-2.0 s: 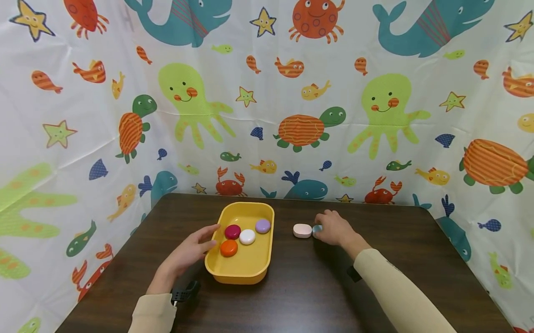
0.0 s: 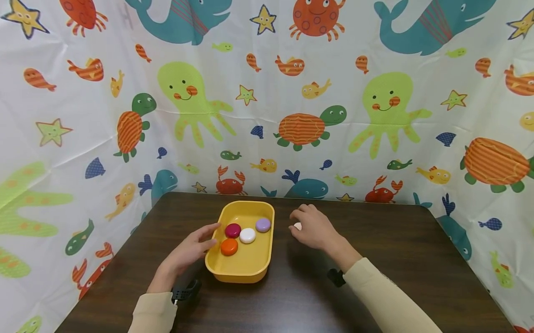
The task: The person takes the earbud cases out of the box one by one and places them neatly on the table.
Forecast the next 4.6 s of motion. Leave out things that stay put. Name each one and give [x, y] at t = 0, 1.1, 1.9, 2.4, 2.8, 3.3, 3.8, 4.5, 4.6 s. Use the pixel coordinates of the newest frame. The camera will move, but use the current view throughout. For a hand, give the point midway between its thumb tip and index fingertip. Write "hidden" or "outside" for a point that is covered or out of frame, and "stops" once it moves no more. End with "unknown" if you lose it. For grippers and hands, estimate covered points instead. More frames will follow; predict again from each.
right hand: [273, 223] [257, 218] [243, 216] [235, 218] [229, 224] [226, 232] [225, 239] [226, 246] [226, 247]

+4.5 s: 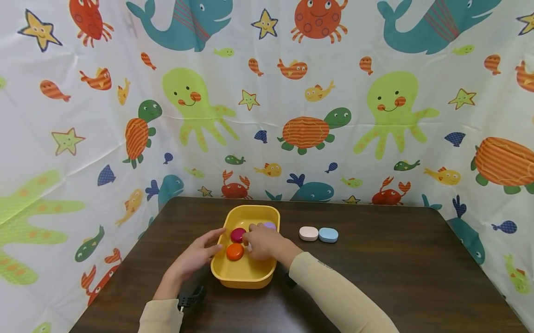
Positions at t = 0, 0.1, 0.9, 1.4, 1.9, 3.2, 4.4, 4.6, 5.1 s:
white round earbud case: [248, 245] [248, 246] [247, 247] [253, 245] [257, 245] [284, 239] [317, 230] [322, 228] [332, 228]
right hand: [231, 250] [231, 251] [230, 252] [234, 249] [238, 249] [263, 240] [294, 231] [299, 229] [311, 228]

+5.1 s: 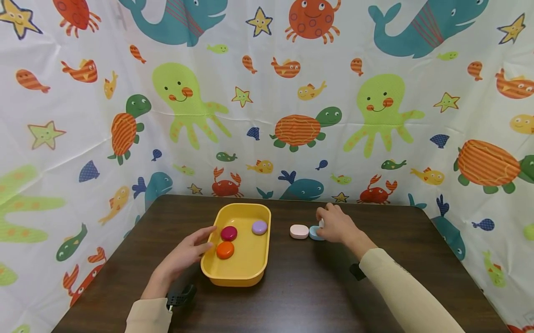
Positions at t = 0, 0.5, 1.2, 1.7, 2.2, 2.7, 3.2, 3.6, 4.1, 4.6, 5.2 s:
white round earbud case: [321, 224] [331, 225] [333, 232] [333, 233] [334, 232] [335, 233] stops
right hand: [300, 224] [310, 226] [313, 233] [312, 234] [313, 232] [303, 226] [291, 229] [284, 231] [268, 235] [255, 231] [241, 229]

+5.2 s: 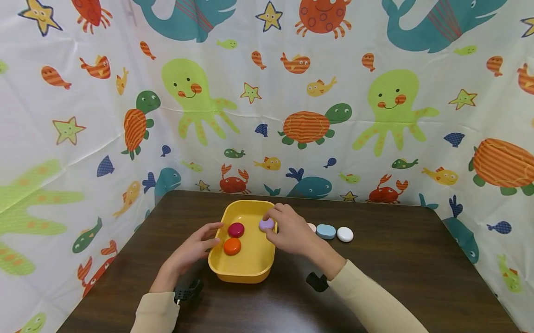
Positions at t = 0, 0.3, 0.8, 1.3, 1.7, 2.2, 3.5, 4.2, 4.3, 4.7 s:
right hand: [248, 225] [244, 221] [239, 218] [237, 219] [236, 220] [234, 225] [231, 230] stops

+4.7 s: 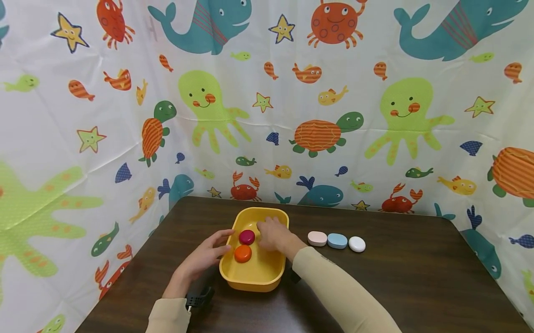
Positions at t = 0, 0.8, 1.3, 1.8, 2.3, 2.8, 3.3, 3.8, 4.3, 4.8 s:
lavender round earbud case: hidden hidden hidden hidden [257, 241] [262, 241] [266, 243] [275, 247] [288, 245] [303, 243]
right hand: [243, 235] [244, 238] [243, 239] [242, 242] [240, 241] [244, 242] [248, 244] [255, 247] [268, 244] [283, 242]

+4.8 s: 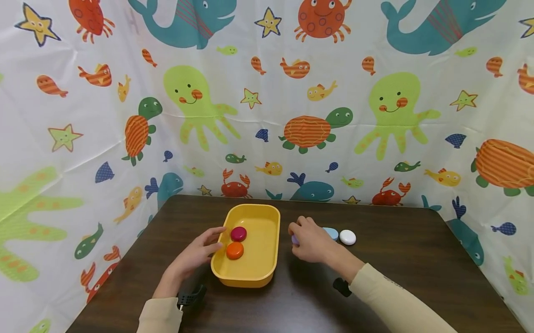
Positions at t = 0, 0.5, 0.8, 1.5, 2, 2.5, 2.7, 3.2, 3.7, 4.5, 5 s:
lavender round earbud case: [295, 240] [300, 242] [302, 245] [305, 252] [306, 254] [304, 255] [303, 255] hidden hidden hidden [311, 251]
right hand: [275, 239] [281, 241] [283, 245] [286, 252] [285, 253] [283, 254] [283, 253] [279, 246] [269, 239] [247, 240] [233, 242]

